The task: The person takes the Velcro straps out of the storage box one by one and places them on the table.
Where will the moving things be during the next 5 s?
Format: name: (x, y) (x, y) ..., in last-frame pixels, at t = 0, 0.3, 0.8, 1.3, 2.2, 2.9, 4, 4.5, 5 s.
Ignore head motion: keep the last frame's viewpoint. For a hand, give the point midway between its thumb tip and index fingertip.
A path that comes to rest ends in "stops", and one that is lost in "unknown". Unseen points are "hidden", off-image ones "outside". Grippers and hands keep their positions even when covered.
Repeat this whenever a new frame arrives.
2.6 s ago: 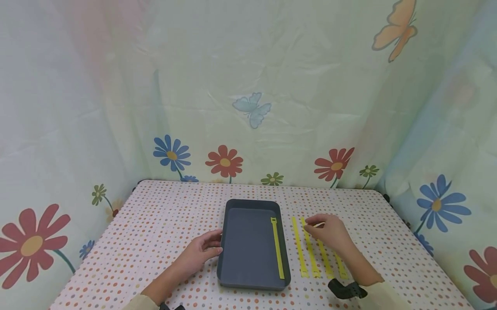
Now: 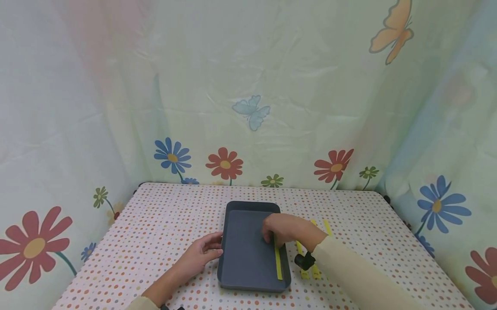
yellow Velcro strap: (277, 250) (275, 249) (273, 247) (273, 245) (266, 241) (271, 225) (285, 218) (302, 222) (319, 232)
right hand: (285, 245) (283, 245) (284, 243) (285, 244) (278, 240) (282, 229) (295, 219) (311, 222) (328, 228)

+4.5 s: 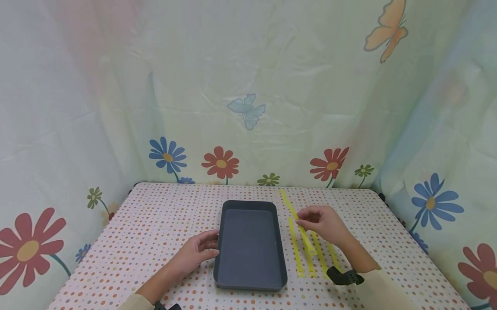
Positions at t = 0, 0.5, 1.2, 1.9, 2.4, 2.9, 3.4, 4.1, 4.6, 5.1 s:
yellow Velcro strap: (297, 220) (315, 230) (330, 238) (338, 241) (343, 246) stops
right hand: (307, 220) (324, 227) (337, 232) (346, 236) (352, 239) (353, 241) stops

